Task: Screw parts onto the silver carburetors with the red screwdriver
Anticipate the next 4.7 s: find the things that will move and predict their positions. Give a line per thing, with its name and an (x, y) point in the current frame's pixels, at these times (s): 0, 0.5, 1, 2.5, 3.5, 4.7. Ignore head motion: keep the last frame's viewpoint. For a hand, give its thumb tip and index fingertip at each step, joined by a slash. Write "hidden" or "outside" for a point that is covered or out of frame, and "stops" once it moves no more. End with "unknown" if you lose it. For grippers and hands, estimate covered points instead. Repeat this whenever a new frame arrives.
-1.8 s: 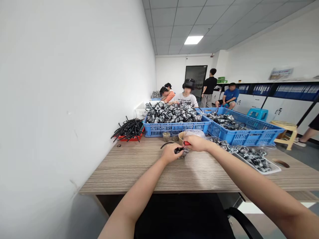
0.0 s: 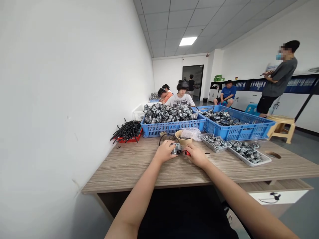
silver carburetor with black hose: (177, 149) (177, 149) (176, 149) (184, 155) stops
red screwdriver: (189, 153) (188, 154) (187, 152) (192, 160) stops
left hand: (176, 156)/(175, 150) (177, 156)/(176, 150) (176, 155)/(175, 149) (182, 151)/(183, 151) (187, 153)/(186, 154) (187, 153)/(186, 155)
right hand: (183, 156)/(183, 151) (184, 156)/(184, 151) (183, 155)/(183, 150) (185, 161)/(186, 154) (185, 162)/(187, 157) (185, 162)/(187, 157)

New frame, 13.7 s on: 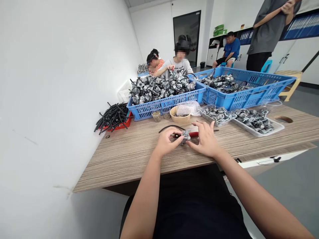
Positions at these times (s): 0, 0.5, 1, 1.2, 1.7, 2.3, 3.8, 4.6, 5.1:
right hand: (186, 141)/(191, 125) (178, 141)/(187, 136) (179, 141)/(188, 137) (179, 141)/(189, 138) (182, 138)/(186, 131) (181, 138)/(188, 137) stops

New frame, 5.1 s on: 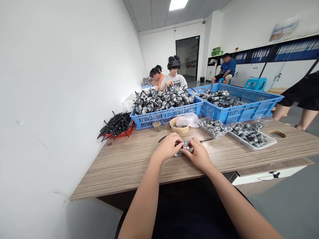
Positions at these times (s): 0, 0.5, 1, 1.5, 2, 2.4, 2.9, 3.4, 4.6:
silver carburetor with black hose: (184, 147) (184, 146) (183, 145) (167, 138) (170, 138) (170, 138) (170, 136) (169, 136) (169, 133)
left hand: (183, 144)/(184, 146) (184, 144)/(184, 146) (181, 143)/(183, 145) (167, 135)/(168, 139) (168, 140)/(171, 139) (167, 138)/(171, 136) (166, 140)/(170, 132) stops
right hand: (181, 148)/(187, 148) (182, 147)/(186, 149) (184, 150)/(182, 145) (172, 144)/(169, 138) (174, 144)/(171, 140) (173, 143)/(170, 139) (174, 140)/(173, 130) (174, 139)/(172, 131) (174, 135)/(170, 126)

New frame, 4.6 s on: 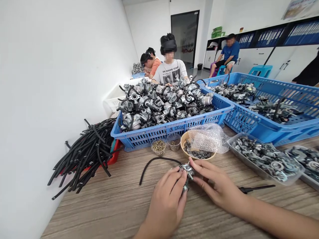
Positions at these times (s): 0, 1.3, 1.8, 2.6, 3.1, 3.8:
silver carburetor with black hose: (186, 175) (187, 178) stops
left hand: (181, 188)/(189, 174) (185, 192)/(192, 177) stops
right hand: (196, 177)/(186, 160) (197, 178)/(188, 156) (197, 178)/(189, 159) (201, 174)/(200, 155) (200, 179)/(192, 173) (200, 177)/(194, 159)

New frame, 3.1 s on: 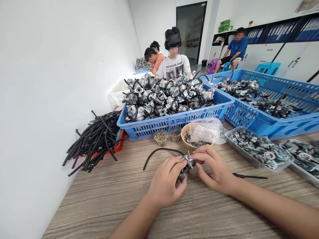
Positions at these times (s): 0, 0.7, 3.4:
silver carburetor with black hose: (186, 166) (186, 165) (197, 174)
right hand: (198, 165)/(190, 158) (197, 163)/(193, 147) unknown

